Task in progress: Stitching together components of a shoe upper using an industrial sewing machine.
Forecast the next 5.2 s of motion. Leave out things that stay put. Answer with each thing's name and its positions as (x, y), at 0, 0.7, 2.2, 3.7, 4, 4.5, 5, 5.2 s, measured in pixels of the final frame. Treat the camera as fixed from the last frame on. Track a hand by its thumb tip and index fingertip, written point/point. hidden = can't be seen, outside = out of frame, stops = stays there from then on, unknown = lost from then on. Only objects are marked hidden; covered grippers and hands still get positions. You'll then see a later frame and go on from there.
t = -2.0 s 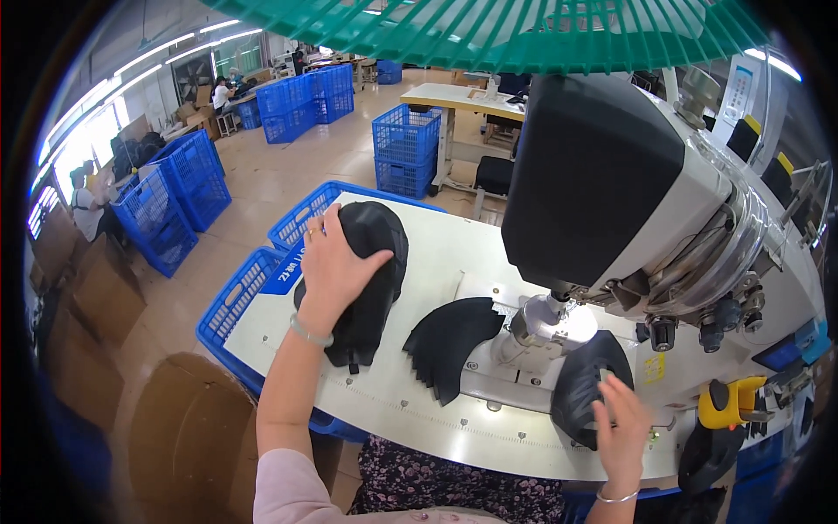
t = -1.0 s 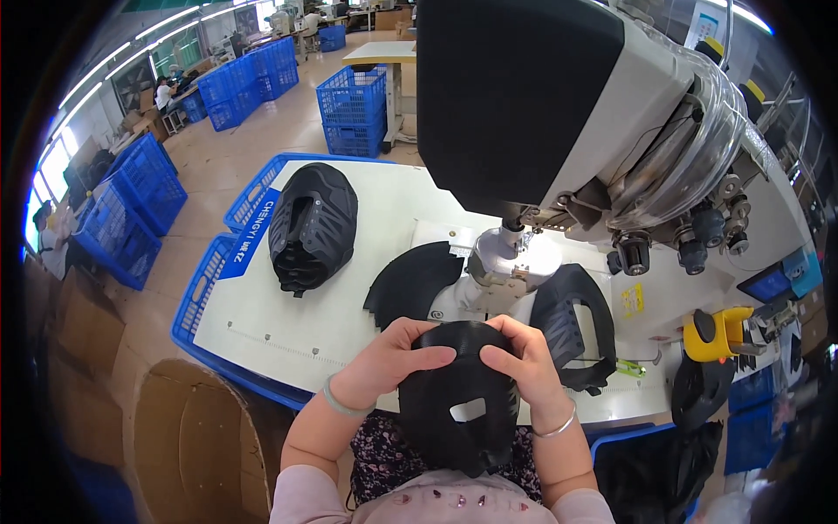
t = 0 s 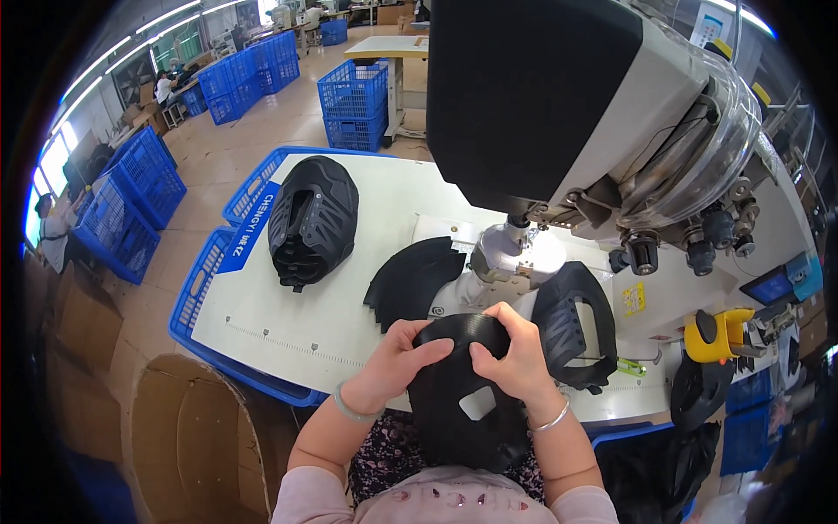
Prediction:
black shoe upper with toe cap: (466, 388) (464, 392) (453, 396) (316, 222) stops
black mesh shoe upper: (574, 325) (574, 325) (574, 325) (577, 332) (563, 345) (527, 305) (526, 309) (525, 312)
curved black toe cap strip: hidden hidden hidden (425, 302) (408, 293) (441, 327) (451, 318) (451, 311)
left hand: (448, 347)/(463, 341) (441, 344)/(464, 331) (454, 332)/(459, 338) (425, 274)/(426, 242) (441, 286)/(448, 247) (484, 313)/(506, 276) (496, 309)/(513, 282) (496, 304)/(517, 279)
right hand: (467, 348)/(480, 327) (480, 331)/(474, 341) (490, 324)/(473, 322) (619, 328)/(615, 320) (606, 340)/(597, 328) (548, 323)/(536, 300) stops

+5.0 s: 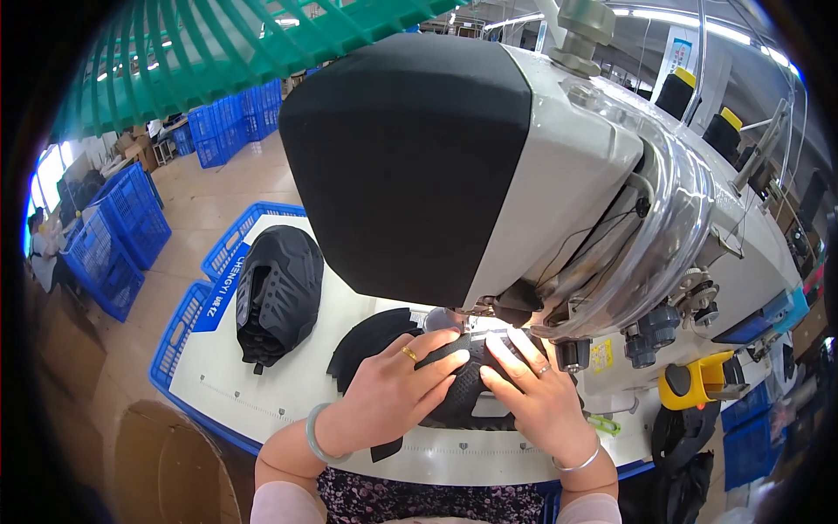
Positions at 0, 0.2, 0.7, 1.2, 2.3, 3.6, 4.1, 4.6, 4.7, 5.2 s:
black mesh shoe upper: (479, 380) (479, 384) (485, 380) (483, 383) (492, 360) (502, 361) (503, 356) (504, 343) stops
curved black toe cap strip: (401, 393) (400, 387) (414, 386) (414, 390) (423, 384) (427, 393) (453, 396) (475, 394) (474, 393) (479, 386)
left hand: (446, 383)/(461, 357) (445, 378)/(464, 354) (450, 377)/(472, 353) (440, 364)/(458, 344) (440, 369)/(459, 339) (423, 376)/(455, 338) (409, 380)/(457, 351) (429, 375)/(461, 343) (428, 373)/(460, 343) (440, 371)/(461, 349)
right hand: (501, 392)/(488, 371) (502, 389)/(489, 368) (519, 380)/(493, 359) (513, 379)/(483, 360) (497, 385)/(491, 352) (481, 380)/(489, 344) (494, 365)/(507, 333) (492, 374)/(484, 357) (492, 375)/(482, 364) (487, 401)/(479, 373)

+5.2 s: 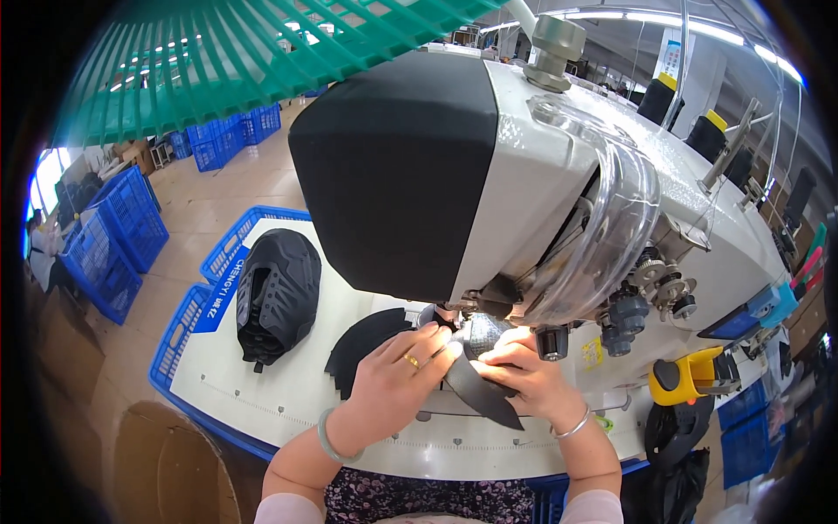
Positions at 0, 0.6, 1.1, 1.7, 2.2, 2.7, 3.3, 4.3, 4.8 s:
curved black toe cap strip: (471, 383) (473, 376) (472, 360) (476, 370) (477, 368) (476, 367) (474, 366) stops
right hand: (481, 398)/(472, 370) (478, 383)/(477, 362) (485, 378)/(471, 359) (492, 373)/(471, 355) (484, 370)/(477, 351) (490, 383)/(473, 354) (480, 383)/(470, 350) (477, 385)/(465, 359) (466, 377)/(461, 354)

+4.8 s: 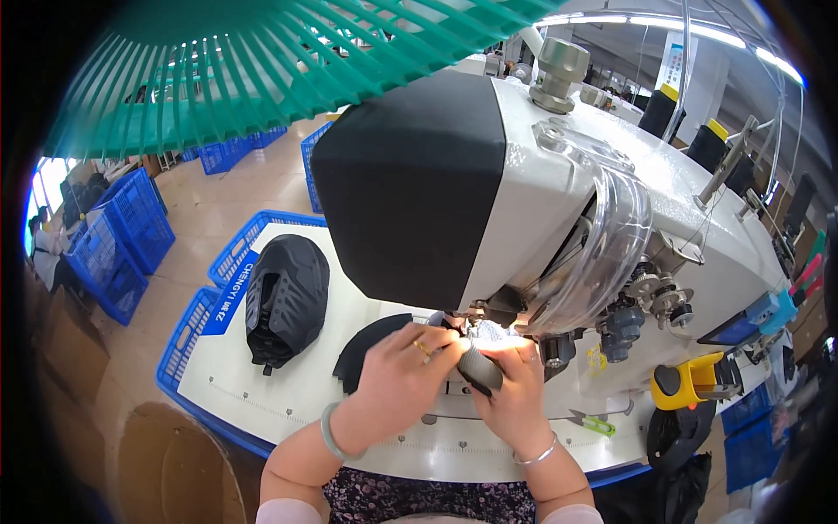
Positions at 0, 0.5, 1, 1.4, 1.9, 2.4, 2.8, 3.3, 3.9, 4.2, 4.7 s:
left hand: (441, 364)/(459, 345) (442, 366)/(454, 353) (441, 371)/(458, 355) (443, 369)/(457, 353) (444, 367)/(458, 349) (454, 343)/(461, 332) (441, 370)/(457, 352) (438, 364)/(456, 345) (455, 340)/(459, 329) (438, 358)/(452, 346) (435, 361)/(458, 346)
right hand: (470, 381)/(466, 358) (473, 389)/(466, 370) (494, 383)/(480, 365) (493, 385)/(479, 360) (493, 381)/(479, 362) (468, 379)/(464, 358) (475, 389)/(471, 371) (480, 387)/(473, 370) (463, 380)/(464, 354) (471, 389)/(468, 366) (481, 387)/(476, 369)

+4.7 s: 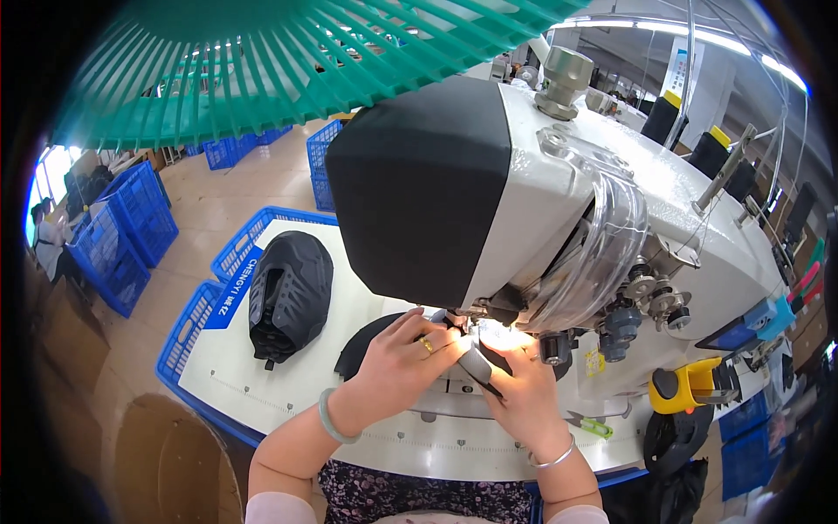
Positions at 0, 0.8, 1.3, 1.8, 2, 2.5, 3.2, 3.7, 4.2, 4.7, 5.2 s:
black mesh shoe upper: (504, 343) (508, 341) (505, 338) (509, 339) (510, 339) (509, 339) (509, 344) (518, 347) (524, 357) stops
curved black toe cap strip: (474, 362) (465, 359) (472, 358) (466, 350) (471, 350) (469, 355) (468, 354) (464, 352) (468, 346) stops
right hand: (483, 387)/(478, 368) (473, 382)/(473, 368) (485, 381)/(483, 374) (486, 382)/(474, 368) (487, 382)/(476, 367) (479, 384)/(475, 371) (467, 386)/(467, 371) (460, 387)/(465, 369) (481, 373)/(486, 351) (477, 368)/(484, 349) (485, 367)/(486, 351)

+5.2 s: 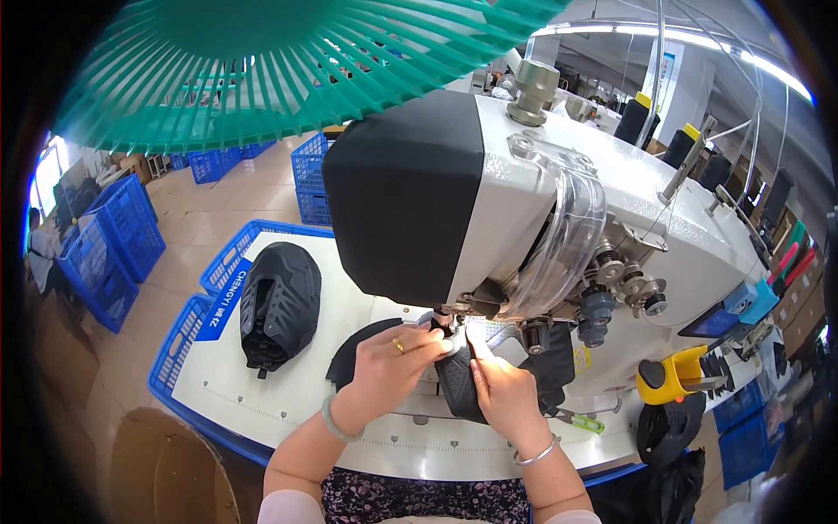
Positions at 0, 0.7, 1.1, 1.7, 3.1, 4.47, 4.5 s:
black mesh shoe upper: (505, 359) (507, 358) (505, 360) (497, 357) (472, 343) (389, 363) (397, 396)
left hand: (430, 355)/(444, 342) (430, 349)/(444, 337) (428, 344)/(439, 333) (432, 343)/(444, 332) (443, 374)/(457, 343) (364, 314)/(355, 307) (384, 336)/(375, 329)
right hand: (473, 368)/(473, 352) (470, 359)/(474, 343) (468, 365)/(473, 356) (473, 359)/(476, 346) (486, 353)/(471, 328) (444, 373)/(434, 343) (432, 374)/(424, 337)

